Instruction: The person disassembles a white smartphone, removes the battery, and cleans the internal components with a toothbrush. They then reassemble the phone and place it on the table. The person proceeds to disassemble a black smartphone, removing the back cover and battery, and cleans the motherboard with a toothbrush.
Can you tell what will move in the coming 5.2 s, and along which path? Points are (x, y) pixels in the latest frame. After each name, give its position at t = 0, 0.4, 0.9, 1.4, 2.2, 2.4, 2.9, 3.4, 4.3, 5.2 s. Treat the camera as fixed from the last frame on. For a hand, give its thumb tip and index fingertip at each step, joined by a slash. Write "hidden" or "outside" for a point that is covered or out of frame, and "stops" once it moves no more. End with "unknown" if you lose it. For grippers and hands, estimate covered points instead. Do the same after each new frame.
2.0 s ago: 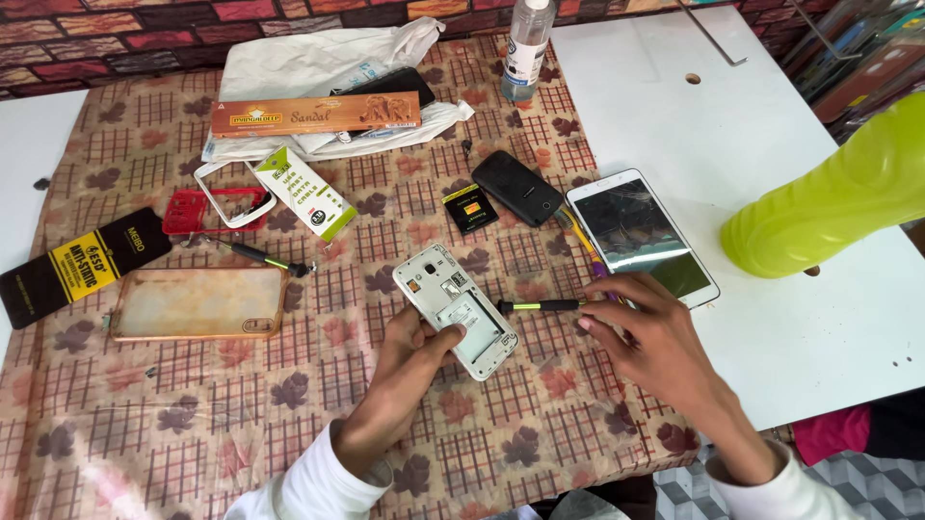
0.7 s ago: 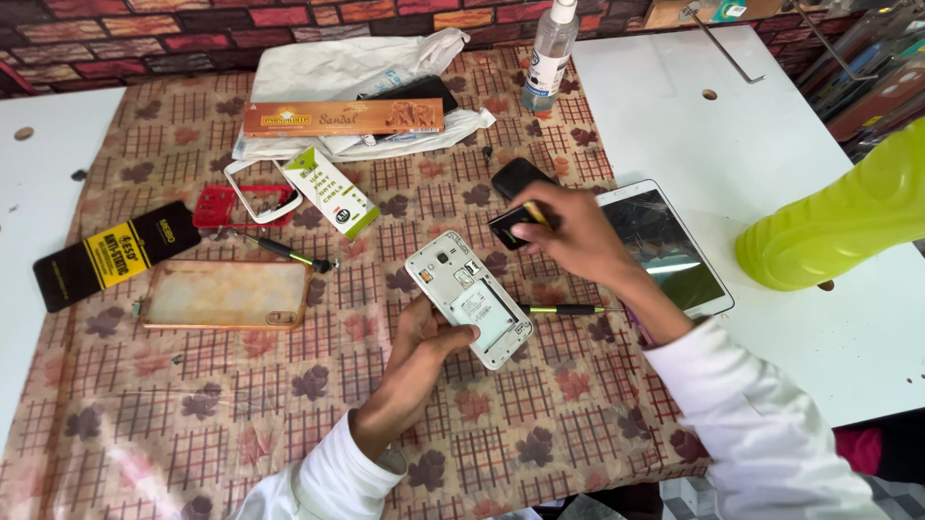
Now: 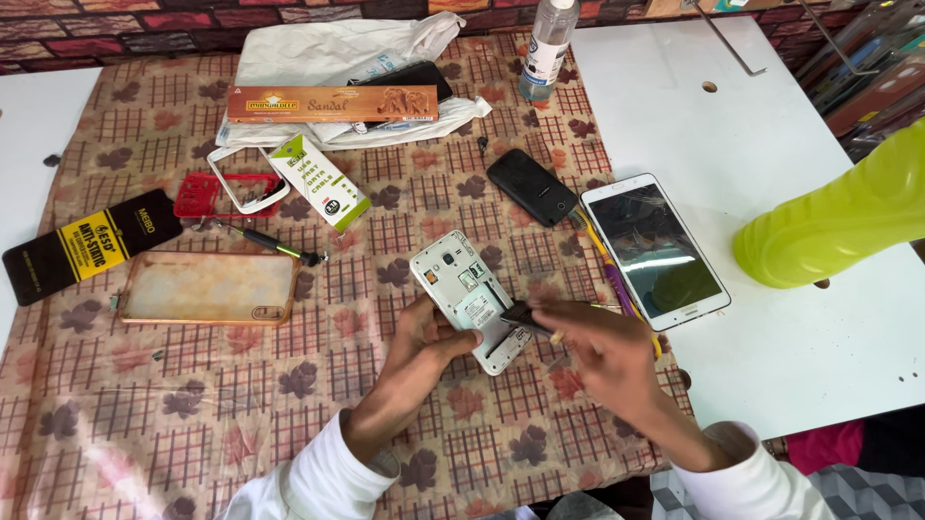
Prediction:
white smartphone: (471, 300) (474, 300) (500, 311) (497, 317) (515, 336) (514, 345) (513, 346) (505, 336) (485, 327) (525, 311)
black and yellow phone battery: (529, 319) (504, 341) (514, 345) (507, 344) (524, 360) (521, 361) (519, 361) (515, 361) (499, 347) hidden
left hand: (477, 336)/(481, 305) (475, 342)/(485, 315) (498, 361)/(509, 331) (504, 364)/(514, 336) (510, 373)/(515, 346) (509, 370)/(518, 354) (503, 369)/(503, 360) (511, 363)/(510, 345) (506, 356)/(511, 345) (508, 350)/(508, 349)
right hand: (566, 329)/(541, 311) (534, 374)/(508, 355) (535, 376)/(528, 364) (529, 380)/(520, 362) (527, 374)/(520, 354) (530, 372)/(524, 357) (552, 366)/(535, 344) (527, 373)/(526, 351) (520, 368)/(520, 319) (586, 324)/(570, 319)

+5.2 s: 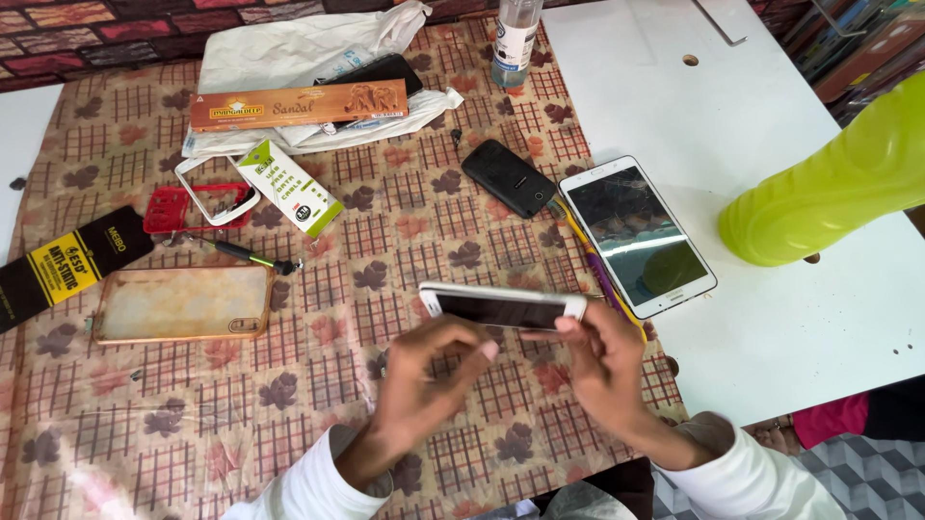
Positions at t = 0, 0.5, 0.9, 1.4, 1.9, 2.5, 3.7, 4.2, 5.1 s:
white smartphone: (503, 308) (501, 312) (499, 323) (509, 337) (528, 392) (530, 399) (510, 334) (511, 343) (523, 349)
left hand: (488, 348)/(489, 347) (454, 317)/(458, 308) (447, 324)/(449, 322) (465, 346)/(462, 344) (477, 390)/(483, 377) (478, 398)/(485, 386) (462, 353)/(465, 320) (452, 353)/(458, 328) (484, 396)/(482, 371)
right hand: (564, 317)/(548, 313) (558, 310)/(538, 309) (544, 320)/(543, 329) (555, 332)/(562, 340) (550, 382)/(555, 362) (560, 386)/(559, 374) (565, 338)/(530, 312) (546, 345)/(542, 300) (558, 345)/(540, 328)

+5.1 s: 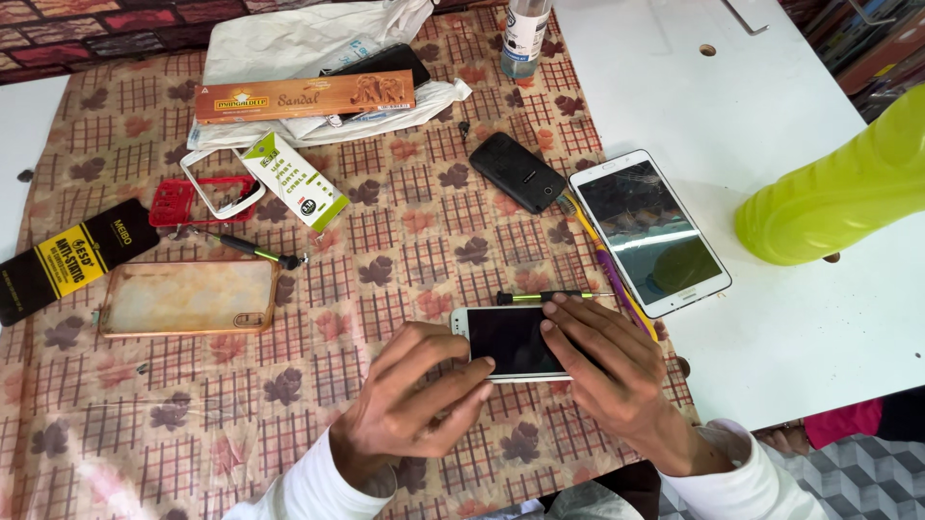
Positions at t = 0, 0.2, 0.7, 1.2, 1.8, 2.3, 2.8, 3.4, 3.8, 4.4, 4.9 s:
white smartphone: (526, 344) (528, 339) (532, 326) (530, 323) (525, 322) (529, 320) (526, 323) (532, 325) (529, 326) (527, 328) (523, 331)
left hand: (487, 392)/(485, 366) (470, 381)/(477, 367) (464, 357)/(464, 340) (444, 335)/(440, 332) (429, 312)/(435, 308) (432, 315)/(437, 310) (467, 346)/(463, 337) (457, 364)/(451, 361) (476, 356)/(470, 344) (473, 371)/(476, 356) (479, 369)/(475, 357)
right hand: (563, 340)/(544, 322) (558, 337)/(546, 322) (561, 330)/(554, 311) (570, 326)/(554, 306) (539, 349)/(552, 319) (571, 330)/(553, 311) (567, 330)/(550, 313) (570, 333)/(558, 314) (571, 330)/(553, 314) (558, 333)/(549, 323) (558, 343)/(549, 329)

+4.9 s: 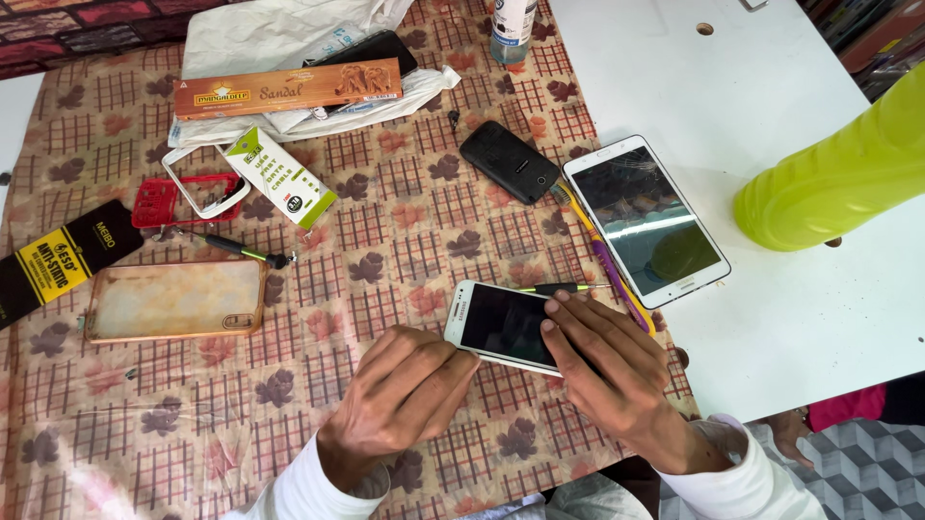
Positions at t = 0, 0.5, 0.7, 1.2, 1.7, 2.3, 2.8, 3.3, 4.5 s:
white smartphone: (519, 326) (517, 339) (515, 349) (516, 351) (515, 354) (531, 367) (530, 377) (535, 375) (505, 374)
left hand: (474, 366)/(470, 354) (473, 383)/(477, 376) (485, 406)/(478, 399) (472, 403)/(460, 412) (475, 374)/(479, 353) (486, 398)/(488, 382) (499, 405)/(501, 391) (506, 411)/(506, 397) (473, 375)/(472, 371)
right hand: (554, 338)/(545, 324) (552, 351)/(544, 333) (551, 367)/(544, 346) (549, 363)/(545, 348) (546, 358)/(541, 348) (538, 388)/(530, 365) (542, 397)/(530, 375) (534, 404)/(528, 379) (517, 377)/(531, 365)

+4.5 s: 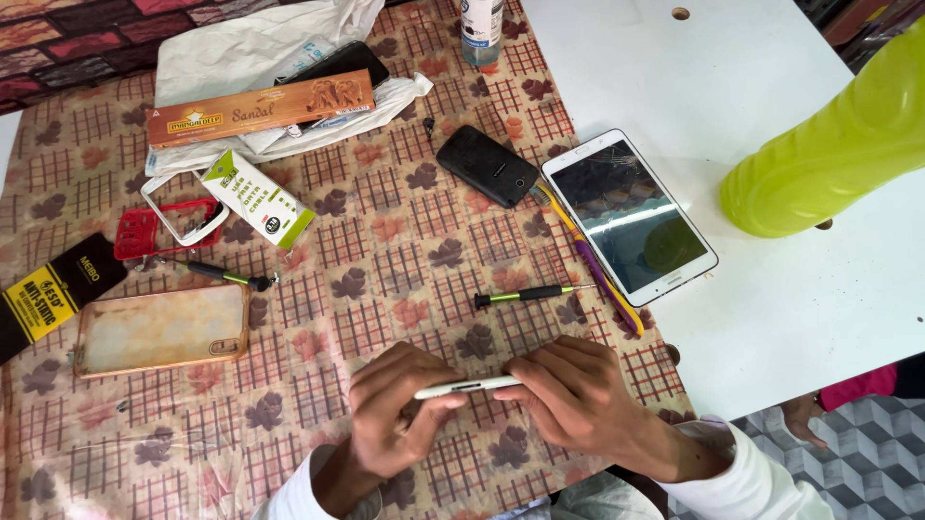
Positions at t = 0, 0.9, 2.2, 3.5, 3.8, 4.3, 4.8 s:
white smartphone: (491, 384) (466, 353) (497, 366) (454, 220) (445, 215) (426, 213) (421, 213)
left hand: (459, 388)/(458, 384) (436, 336)/(440, 321) (439, 368)/(451, 363) (418, 312)/(411, 306) (420, 311)/(413, 305) (421, 309)/(413, 304) (428, 316)/(423, 306)
right hand: (505, 385)/(518, 373) (489, 415)/(482, 355) (540, 363)/(532, 351) (491, 254)/(499, 176) (471, 258)/(480, 180) (449, 255)/(465, 185) (605, 213)/(643, 142)

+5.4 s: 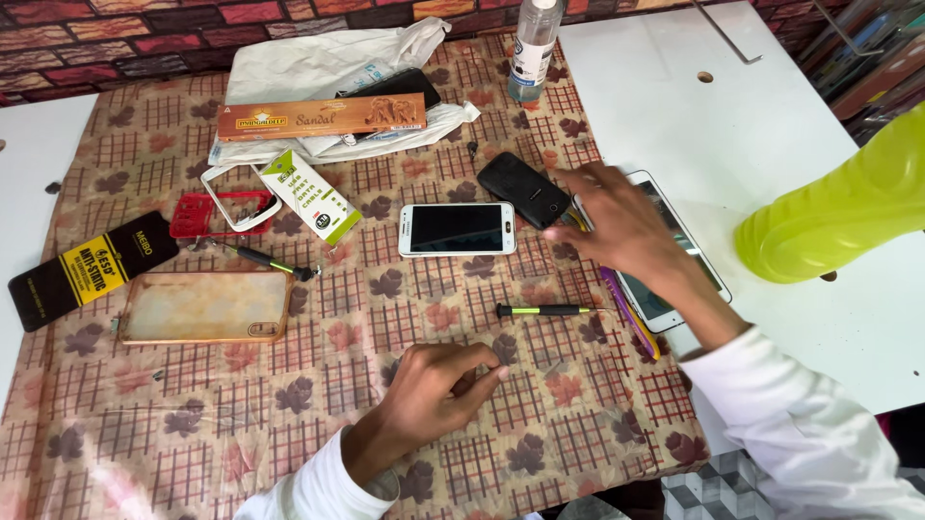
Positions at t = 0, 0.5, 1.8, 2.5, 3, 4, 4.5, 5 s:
black smartphone with rounded back: (523, 189) (515, 186) (538, 372) (531, 376) (520, 373) (531, 374) (535, 378) (539, 386)
phone with black screen and exposed white frame: (400, 85) (400, 85) (400, 85) (400, 85) (362, 87) (382, 88) (501, 138) (523, 310)
orange Sandal incense box: (321, 117) (321, 117) (321, 117) (321, 117) (321, 117) (274, 73) (321, 101) (321, 101)
left hand: (500, 375)/(494, 374) (501, 373)/(492, 374) (506, 409)/(523, 352) (506, 416)/(521, 355) (503, 417)/(518, 356) (503, 418)/(518, 357) (506, 420)/(521, 359) (496, 364)/(500, 331)
right hand: (549, 240)/(556, 169) (513, 221)/(531, 185) (546, 408)/(549, 337) (432, 205)/(410, 187) (407, 122)/(376, 92) (414, 87)/(391, 68) (535, 129)/(525, 118) (570, 313)/(565, 309)

